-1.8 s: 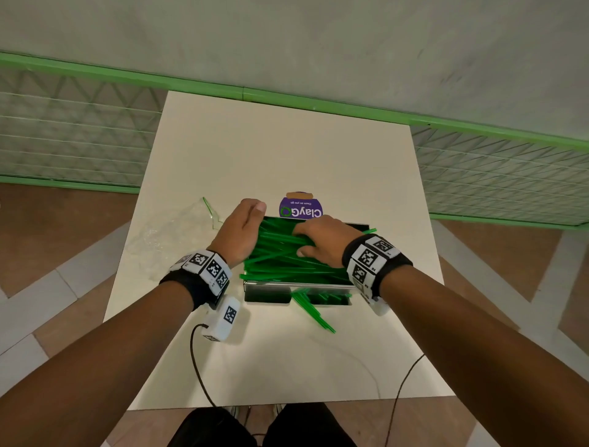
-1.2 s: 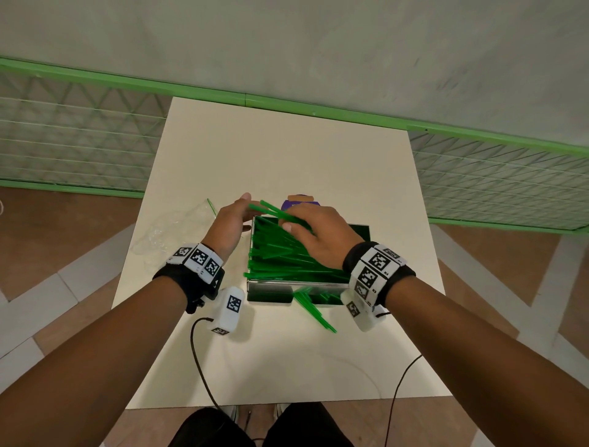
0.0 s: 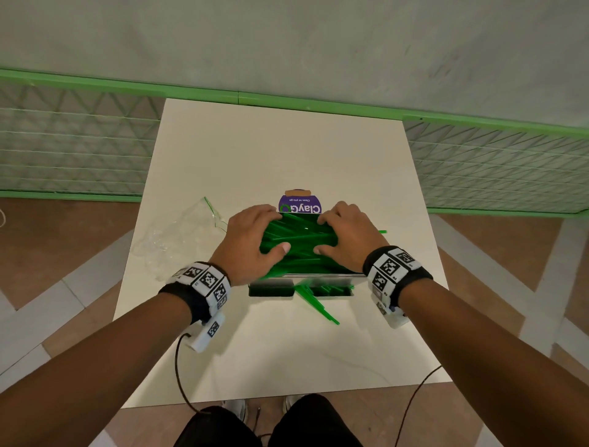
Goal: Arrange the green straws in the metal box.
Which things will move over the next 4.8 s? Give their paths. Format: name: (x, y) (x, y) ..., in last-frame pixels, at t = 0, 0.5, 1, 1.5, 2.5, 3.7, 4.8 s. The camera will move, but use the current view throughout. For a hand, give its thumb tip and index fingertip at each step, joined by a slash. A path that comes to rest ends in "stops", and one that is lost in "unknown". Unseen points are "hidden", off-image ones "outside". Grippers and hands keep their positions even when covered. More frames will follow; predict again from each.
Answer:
small bunch of green straws: (315, 303) (315, 303) (315, 303) (306, 293) (320, 301) (394, 302) hidden
left hand: (283, 242)/(278, 220) (281, 241)/(277, 218) (268, 217)/(272, 216) (268, 225)/(272, 217) (269, 228)/(272, 220) (265, 225)/(273, 220) (223, 190)/(248, 193)
right hand: (316, 249)/(320, 222) (320, 244)/(308, 241) (309, 270)/(317, 282) (303, 308)/(313, 293) (340, 318)/(344, 321) (412, 341)/(421, 356) (335, 251)/(335, 239)

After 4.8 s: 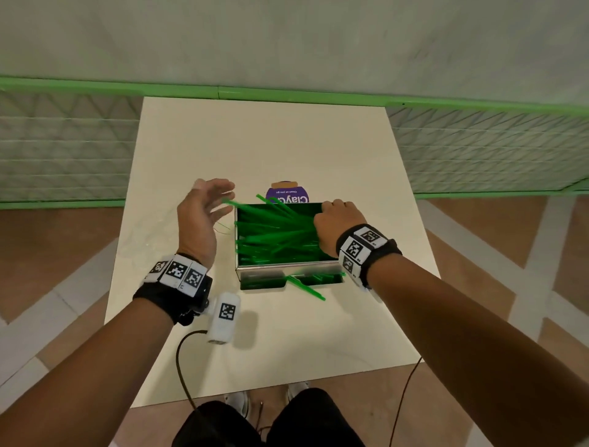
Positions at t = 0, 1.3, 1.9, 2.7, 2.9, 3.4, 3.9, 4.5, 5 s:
pile of green straws: (278, 236) (299, 236) (295, 235) (281, 235) (282, 235) (272, 233) (268, 235) (270, 235) (276, 237)
left hand: (203, 183)/(230, 186) (265, 223)/(272, 219) (231, 206)/(247, 200) (246, 199)/(256, 198) (258, 207)/(260, 196) (250, 200)/(260, 200) (245, 195)/(262, 200) (247, 220)/(259, 208) (227, 212)/(249, 202)
right hand: (323, 239)/(323, 228) (343, 253)/(339, 251) (332, 215)/(326, 215) (309, 246)/(303, 223) (303, 259)/(291, 242) (280, 258)/(282, 256) (284, 258)/(273, 248) (282, 248)/(277, 235) (304, 251)/(298, 229)

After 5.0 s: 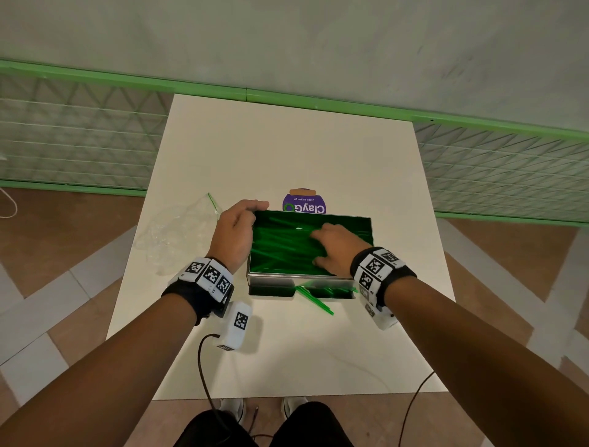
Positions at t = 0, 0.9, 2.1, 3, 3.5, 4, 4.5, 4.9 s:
pile of green straws: (290, 245) (284, 244) (314, 252) (314, 252) (314, 252) (290, 248) (286, 248) (283, 244)
thin bunch of green straws: (315, 300) (315, 300) (302, 293) (355, 345) (284, 202) hidden hidden hidden
left hand: (244, 216)/(267, 208) (257, 206)/(271, 208) (268, 230)/(275, 222) (269, 227)/(276, 223) (257, 210)/(270, 207) (247, 212)/(267, 206) stops
right hand: (317, 263)/(312, 239) (303, 260)/(303, 233) (303, 297)/(307, 299) (375, 366)/(389, 377) (322, 231)/(322, 227) (315, 268)/(302, 228) (308, 264)/(306, 240) (301, 256)/(304, 235)

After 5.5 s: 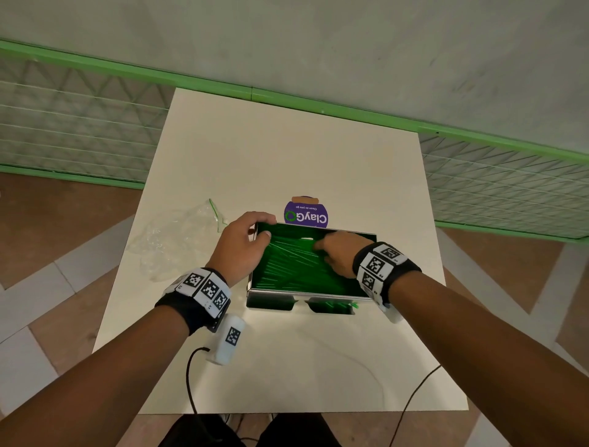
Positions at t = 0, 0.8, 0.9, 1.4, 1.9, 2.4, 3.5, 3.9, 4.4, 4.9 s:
pile of green straws: (299, 265) (302, 266) (292, 265) (275, 260) (280, 264) (295, 258) (293, 262) (296, 262) (301, 265) (285, 262)
left hand: (264, 232)/(275, 221) (254, 231)/(274, 222) (254, 231)/(273, 222) (252, 229)/(273, 222) (254, 227)/(273, 220) (246, 208)/(267, 212) (256, 221)/(270, 219) (253, 215)/(271, 219) (245, 213)/(272, 219) (247, 224)/(269, 219)
right hand: (327, 262)/(314, 249) (331, 252)/(323, 250) (318, 268)/(308, 275) (272, 273)/(282, 260) (269, 256)/(277, 259) (276, 226)/(273, 228) (313, 270)/(324, 263) (304, 249)/(309, 245) (289, 223)/(291, 219) (296, 273)/(289, 237)

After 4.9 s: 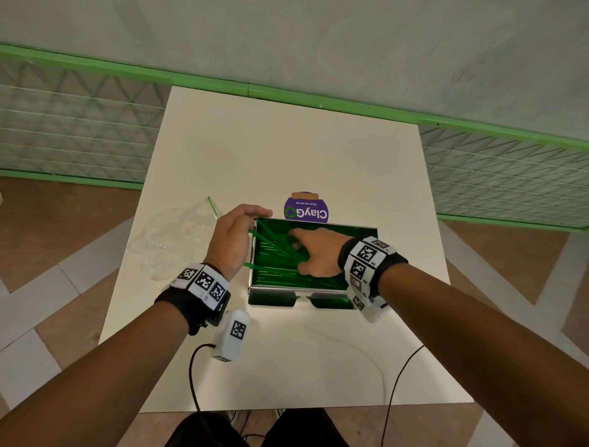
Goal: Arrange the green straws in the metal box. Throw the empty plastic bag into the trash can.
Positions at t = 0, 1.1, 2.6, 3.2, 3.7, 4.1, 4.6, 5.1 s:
pile of green straws: (285, 258) (287, 258) (290, 259) (292, 261) (293, 261) (294, 260) (343, 248) (343, 248)
clear plastic bag: (171, 240) (171, 240) (171, 240) (171, 240) (171, 240) (171, 240) (171, 240) (139, 236)
left hand: (247, 221)/(268, 215) (251, 224)/(268, 215) (251, 224)/(267, 217) (251, 225)/(268, 216) (249, 224)/(267, 216) (252, 224)/(269, 216) (184, 252)/(159, 224) (127, 198)/(132, 195)
right hand: (297, 269)/(289, 233) (310, 278)/(305, 252) (311, 260)/(311, 243) (316, 254)/(317, 253) (321, 273)/(315, 279) (318, 260)/(310, 260) (227, 243)/(218, 243) (166, 231)/(168, 208)

